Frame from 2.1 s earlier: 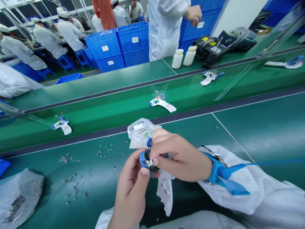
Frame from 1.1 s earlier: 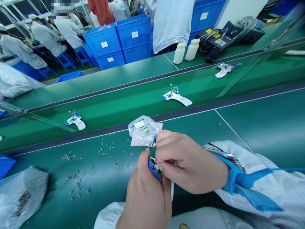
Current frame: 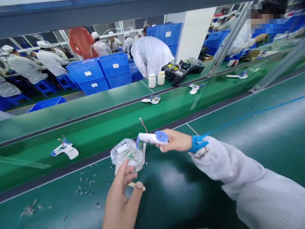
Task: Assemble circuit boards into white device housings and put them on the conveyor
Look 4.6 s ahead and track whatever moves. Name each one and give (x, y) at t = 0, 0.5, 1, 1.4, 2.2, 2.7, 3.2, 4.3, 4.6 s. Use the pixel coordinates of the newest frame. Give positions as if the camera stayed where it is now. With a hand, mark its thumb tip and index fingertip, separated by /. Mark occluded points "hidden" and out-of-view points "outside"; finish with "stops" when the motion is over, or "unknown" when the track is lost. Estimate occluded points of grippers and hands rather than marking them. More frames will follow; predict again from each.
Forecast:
white device housing with circuit board: (152, 137) hidden (119, 216) (128, 207) (129, 215) (125, 213) (124, 208) (133, 214) (135, 209)
left hand: (136, 177)/(129, 162) (140, 199)/(128, 184) (138, 195)/(131, 181) (136, 201)/(129, 184) (133, 197)/(123, 185) (124, 195)/(118, 182) (126, 201)/(120, 175) (136, 202)/(129, 177) (139, 198)/(130, 177)
right hand: (155, 150)/(154, 145) (159, 193)/(152, 211) (134, 195)/(138, 200) (135, 167)/(129, 168) (129, 184)/(134, 192) (132, 193)/(133, 197) (132, 184)/(138, 199) (140, 189)/(148, 202) (142, 187)/(151, 199)

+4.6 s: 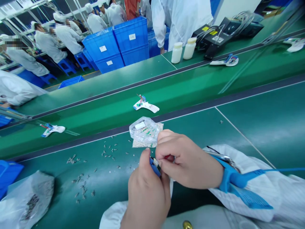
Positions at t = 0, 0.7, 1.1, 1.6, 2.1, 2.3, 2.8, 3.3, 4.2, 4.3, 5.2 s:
white device housing with circuit board: (164, 175) (163, 165) (160, 169) (202, 88) (257, 64) stops
white device housing with circuit board: (146, 105) (146, 105) (146, 105) (146, 105) (171, 91) (162, 112) (164, 163) (148, 168) (158, 174) (158, 174) (160, 177)
left hand: (158, 168)/(149, 149) (155, 165)/(148, 149) (153, 167)/(149, 151) (164, 165)/(152, 145) (162, 169)/(161, 156) (150, 154)/(144, 142) (148, 164)/(140, 152) (142, 166)/(133, 150) (153, 170)/(155, 157) (151, 170)/(155, 156) (140, 156)/(140, 152)
right hand: (163, 159)/(173, 170) (164, 157)/(173, 176) (166, 162)/(173, 178) (207, 82)/(205, 83) (167, 101)/(168, 100) (163, 126)/(162, 123) (187, 167)/(171, 199) (163, 145)/(160, 144) (151, 159)/(155, 169) (152, 160)/(156, 170) (150, 153)/(154, 162)

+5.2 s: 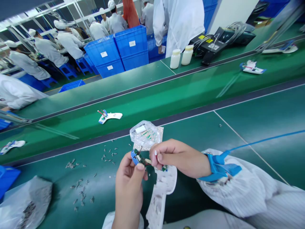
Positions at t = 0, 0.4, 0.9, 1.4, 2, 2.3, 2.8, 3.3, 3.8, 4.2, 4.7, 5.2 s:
white device housing with circuit board: (162, 181) (161, 182) (167, 190) (171, 185) (174, 187) (176, 190) (187, 87) (209, 84) stops
white device housing with circuit board: (110, 116) (110, 116) (110, 116) (110, 116) (110, 116) (110, 116) (110, 116) (143, 104) (172, 191) (179, 198) (169, 178) (153, 170)
left hand: (142, 160)/(141, 156) (146, 168)/(139, 150) (149, 177)/(146, 153) (155, 175)/(152, 153) (161, 179)/(155, 158) (163, 178)/(154, 157) (173, 183)/(165, 155) (152, 168)/(152, 159) (147, 148)/(146, 163) (168, 177)/(167, 183) (144, 172)/(151, 159) (151, 171)/(149, 159)
right hand: (152, 157)/(156, 166) (152, 160)/(163, 174) (159, 166)/(169, 181) (161, 165)/(177, 173) (163, 170)/(183, 172) (163, 170)/(180, 176) (184, 88)/(185, 89) (148, 112)/(148, 109) (178, 146)/(172, 151) (183, 155)/(181, 160) (184, 215)/(166, 207) (150, 171)/(156, 177)

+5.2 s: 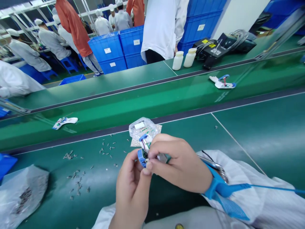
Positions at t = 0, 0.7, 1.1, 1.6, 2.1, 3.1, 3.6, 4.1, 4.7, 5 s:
white device housing with circuit board: (152, 156) (154, 169) (155, 164) (152, 166) (153, 165) (191, 94) (205, 85) stops
white device housing with circuit board: (65, 122) (65, 122) (65, 122) (65, 122) (65, 122) (65, 122) (88, 115) (62, 131) (123, 150) (127, 149)
left hand: (148, 161)/(147, 150) (141, 159)/(143, 151) (139, 158)/(138, 146) (148, 166)/(146, 148) (152, 167)/(148, 146) (169, 192)/(164, 161) unknown
right hand: (148, 161)/(153, 166) (154, 159)/(149, 163) (154, 147)/(157, 158) (155, 157)/(166, 170) (160, 159)/(171, 171) (199, 87)/(202, 87) (109, 115)/(111, 112) (118, 126)/(119, 126) (151, 143)/(134, 134) (151, 150)/(133, 138)

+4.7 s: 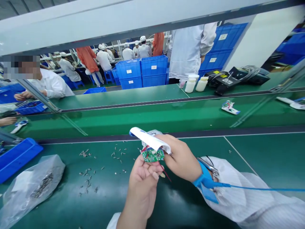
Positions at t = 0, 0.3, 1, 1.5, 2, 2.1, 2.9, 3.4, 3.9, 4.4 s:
white device housing with circuit board: (151, 142) (150, 142) (151, 142) (153, 147) (157, 156) (162, 161) (166, 163) (171, 166) (173, 170) (178, 156)
left hand: (159, 169)/(152, 153) (151, 165)/(150, 148) (136, 155)/(131, 142) (143, 157)/(134, 148) (145, 160)/(144, 158) (153, 165)/(147, 159) (152, 162)/(149, 159) (142, 148)/(145, 154) (149, 148)/(152, 151) (154, 161)/(149, 145)
right hand: (164, 151)/(149, 140) (163, 157)/(149, 143) (164, 161)/(154, 150) (164, 166)/(156, 162) (161, 163)/(156, 156) (157, 162)/(156, 163) (159, 175)/(151, 160) (165, 170)/(157, 167) (161, 174)/(160, 185) (165, 150)/(172, 162)

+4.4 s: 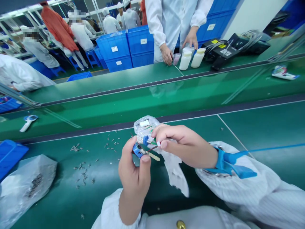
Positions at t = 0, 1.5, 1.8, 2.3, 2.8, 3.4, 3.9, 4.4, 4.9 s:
white device housing with circuit board: hidden (170, 167) (160, 150) (158, 154) (227, 107) stops
small flat wooden stick tool: (153, 156) (153, 156) (153, 156) (153, 156) (153, 156) (152, 155) (190, 152) (197, 147) (194, 148)
left hand: (146, 153)/(138, 137) (159, 166)/(149, 144) (155, 161)/(147, 142) (155, 161)/(149, 143) (152, 194)/(151, 177) (157, 203)/(155, 187) (159, 190)/(144, 170) (139, 167)/(122, 159) (125, 165)/(116, 157)
right hand: (156, 142)/(164, 153) (162, 154)/(174, 171) (160, 156)/(168, 172) (163, 157)/(167, 172) (202, 109)/(195, 109) (151, 154)/(153, 151) (191, 155)/(189, 153) (195, 151)/(194, 149) (194, 151)/(194, 149)

